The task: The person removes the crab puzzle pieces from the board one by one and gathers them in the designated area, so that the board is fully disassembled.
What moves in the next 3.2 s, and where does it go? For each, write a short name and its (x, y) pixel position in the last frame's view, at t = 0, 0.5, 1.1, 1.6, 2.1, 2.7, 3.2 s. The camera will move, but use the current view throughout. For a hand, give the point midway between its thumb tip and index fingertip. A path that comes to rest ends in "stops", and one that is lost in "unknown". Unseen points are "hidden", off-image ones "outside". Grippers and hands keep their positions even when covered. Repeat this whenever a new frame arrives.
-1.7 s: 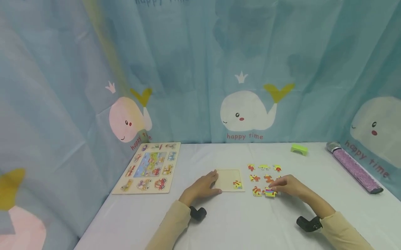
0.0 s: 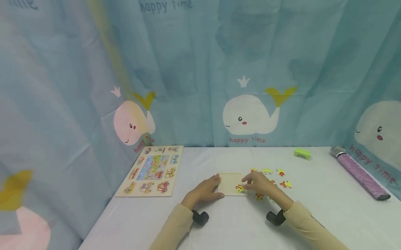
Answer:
yellow and red corner puzzle piece: (240, 189) (239, 188) (240, 188) (240, 187) (279, 190) (295, 200) (294, 198)
right hand: (240, 187) (235, 191) (236, 190) (239, 185) (277, 188) (293, 197) (291, 196)

